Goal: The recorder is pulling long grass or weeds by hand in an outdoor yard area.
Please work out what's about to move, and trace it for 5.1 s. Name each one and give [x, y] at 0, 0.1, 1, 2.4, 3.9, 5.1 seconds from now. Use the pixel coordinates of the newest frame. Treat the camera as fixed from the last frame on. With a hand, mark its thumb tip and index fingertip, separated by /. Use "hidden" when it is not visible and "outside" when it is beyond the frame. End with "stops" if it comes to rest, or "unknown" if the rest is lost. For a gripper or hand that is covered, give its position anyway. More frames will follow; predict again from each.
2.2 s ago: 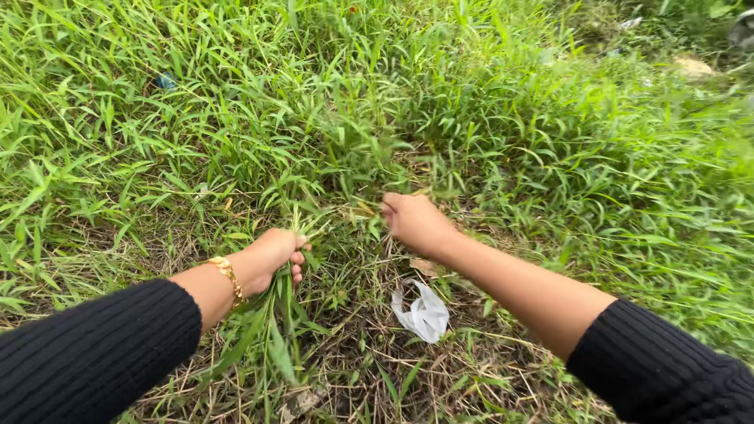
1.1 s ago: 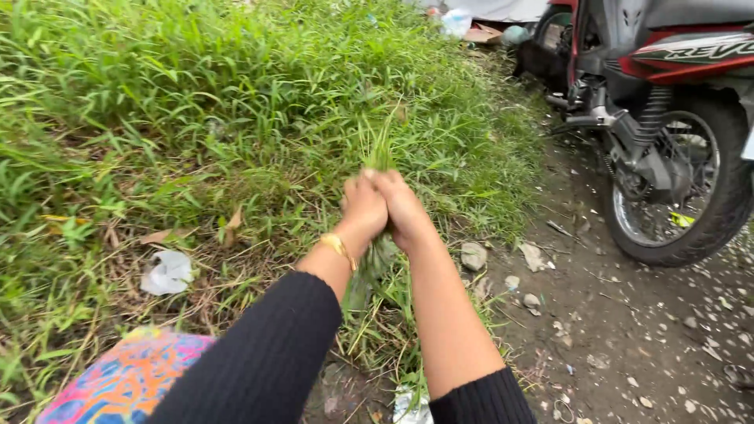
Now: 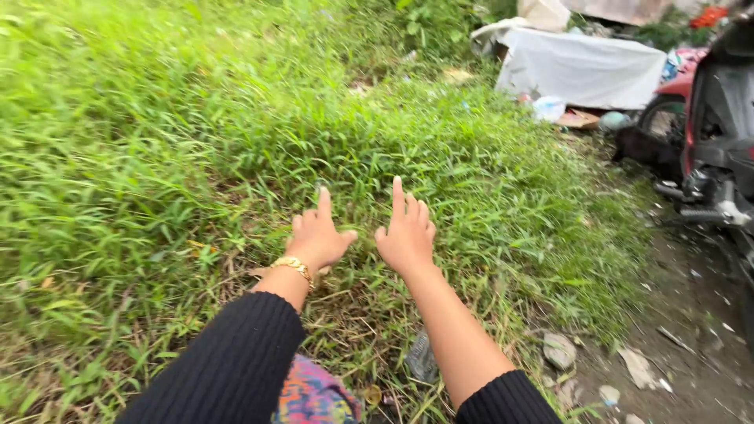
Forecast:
bunch of long grass: hidden hidden hidden hidden [159, 255] [138, 254]
left hand: [356, 235]/[321, 187] [305, 211]/[268, 158] [152, 234]/[152, 237] [157, 238]/[157, 243] [160, 255]/[169, 259] [143, 229]/[147, 236]
right hand: [381, 230]/[401, 179] [355, 205]/[365, 150] [325, 205]/[323, 196] [370, 207]/[372, 206] [239, 219]/[244, 217] [224, 216]/[222, 214]

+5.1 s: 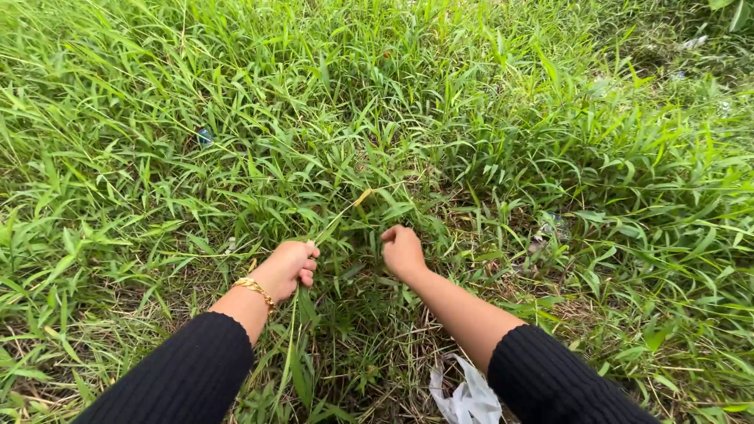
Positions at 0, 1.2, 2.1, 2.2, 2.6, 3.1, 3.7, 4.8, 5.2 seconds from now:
bunch of long grass: [302, 273] [328, 279] [312, 291] [322, 296] [348, 293] [313, 309] [297, 306] [302, 344] [313, 356]
left hand: [312, 245]/[314, 255] [321, 238]/[338, 247] [325, 269]/[326, 284] [335, 276]/[334, 290] [358, 273]/[360, 285] [318, 232]/[334, 270] [308, 274]/[318, 289] [324, 312]/[324, 332] [333, 305]/[337, 326]
right hand: [390, 244]/[387, 239] [344, 238]/[334, 249] [434, 255]/[437, 248] [438, 264]/[443, 261] [432, 286]/[433, 280] [421, 226]/[425, 239] [436, 306]/[427, 285] [610, 402]/[610, 399] [554, 273]/[559, 282]

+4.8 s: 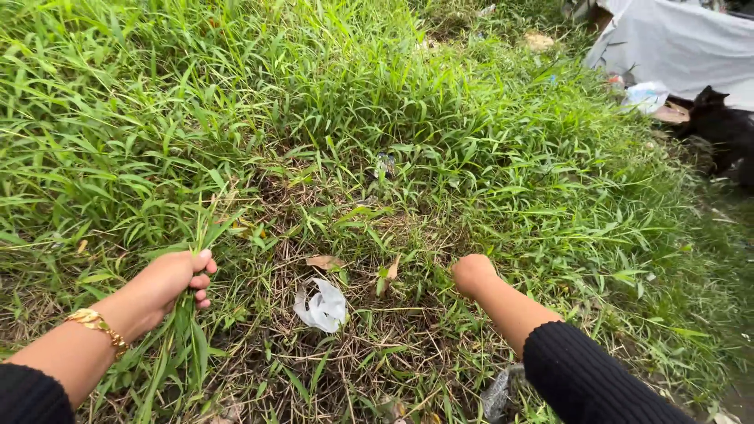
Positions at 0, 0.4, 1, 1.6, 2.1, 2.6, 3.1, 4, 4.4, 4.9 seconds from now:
bunch of long grass: [188, 289] [196, 288] [217, 293] [220, 302] [210, 315] [234, 263] [232, 154] [506, 245] [549, 407] [547, 414]
left hand: [208, 256]/[211, 273] [210, 236]/[218, 254] [217, 262]/[228, 268] [223, 276]/[232, 281] [220, 282]/[230, 293] [238, 216]/[247, 231] [223, 93]/[234, 121] [502, 204]/[484, 192] [485, 401]/[466, 401] [413, 264]/[393, 263]
right hand: [466, 285]/[467, 284] [399, 180]/[405, 189] [280, 295]/[279, 267] [383, 243]/[385, 237] [387, 265]/[386, 264] [378, 169]/[384, 172] [306, 77]/[305, 99] [480, 216]/[473, 182] [548, 423]/[561, 406] [533, 282]/[544, 279]

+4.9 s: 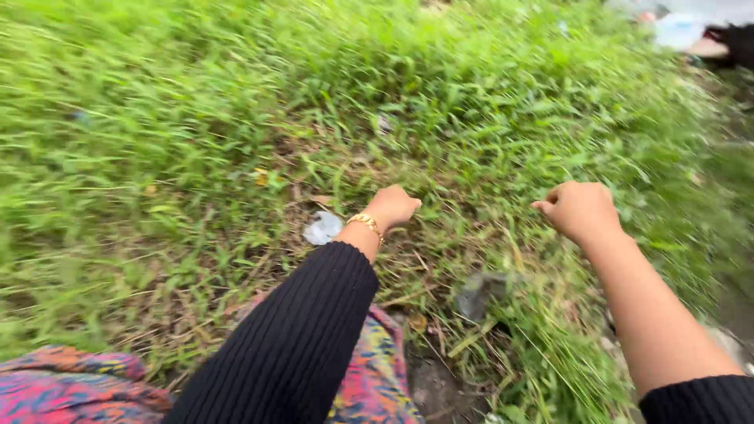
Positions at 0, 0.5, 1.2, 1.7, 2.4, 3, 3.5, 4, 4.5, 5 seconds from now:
bunch of short grass and weeds: hidden hidden hidden hidden hidden hidden [71, 374] [101, 370] [131, 346] [159, 298]
left hand: [417, 204]/[402, 206] [46, 149]/[18, 157] [62, 308]/[70, 309] [98, 360]/[107, 360] [80, 263]/[135, 280] [5, 151]/[23, 157] [25, 346]/[33, 347] [102, 346]/[106, 347] [123, 311]/[132, 332] [147, 254]/[167, 257]
right hand: [528, 212]/[544, 211] [289, 97]/[252, 54] [90, 343]/[80, 347] [153, 318]/[162, 314] [130, 233]/[147, 243] outside [110, 330]/[103, 330] [210, 339]/[211, 332] [225, 267]/[226, 281] [126, 283]/[127, 221]

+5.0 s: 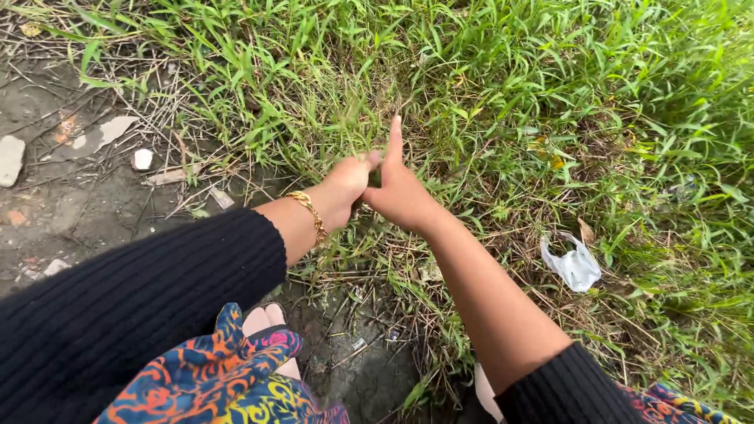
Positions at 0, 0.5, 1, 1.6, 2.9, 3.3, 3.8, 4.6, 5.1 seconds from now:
bunch of short grass and weeds: [353, 200] [262, 200] [257, 215] [287, 218] [376, 310] [425, 319] [417, 290] [396, 295] [473, 309]
left hand: [376, 152]/[383, 164] [263, 156]/[269, 170] [266, 172]/[270, 191] [305, 172]/[310, 196] [367, 272]/[380, 271] [430, 275]/[440, 277] [419, 260]/[433, 276] [397, 253]/[406, 270] [502, 276]/[493, 283]
right hand: [360, 187]/[402, 120] [308, 256]/[314, 231] [308, 260]/[296, 248] [441, 178]/[426, 192] [425, 317]/[420, 318] [570, 258]/[557, 264] [458, 292]/[473, 265] [455, 312]/[450, 303] [524, 284]/[513, 285]

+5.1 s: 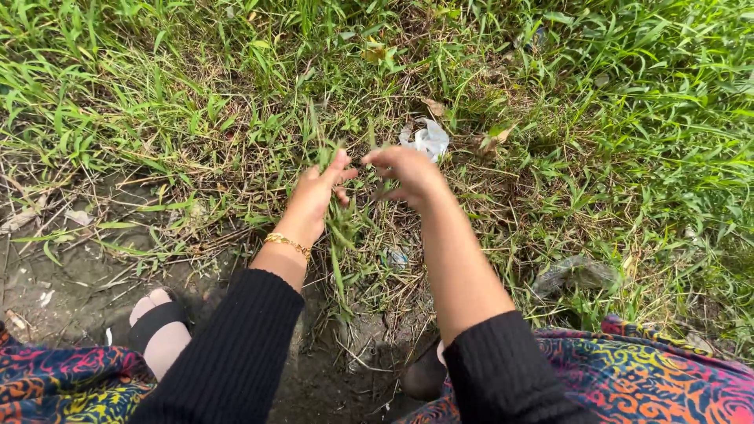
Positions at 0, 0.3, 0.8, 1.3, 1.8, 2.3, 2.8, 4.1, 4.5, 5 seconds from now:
bunch of short grass and weeds: [333, 194] [311, 224] [307, 227] [316, 223] [312, 221] [301, 223] [331, 201] [688, 162] [741, 321] [560, 324]
left hand: [340, 153]/[348, 166] [325, 206]/[335, 207] [309, 200]/[326, 204] [320, 198]/[335, 203] [308, 195]/[323, 204] [292, 194]/[306, 200] [326, 174]/[339, 181] outside [703, 336]/[672, 314] [573, 285]/[571, 273]
right hand: [373, 155]/[368, 162] [390, 183]/[385, 194] [386, 227]/[379, 224] [408, 149]/[402, 163] [347, 193]/[352, 170] [371, 212]/[369, 218] [424, 162]/[422, 169] [702, 121]/[682, 110] [724, 334]/[727, 336] [570, 356]/[592, 350]

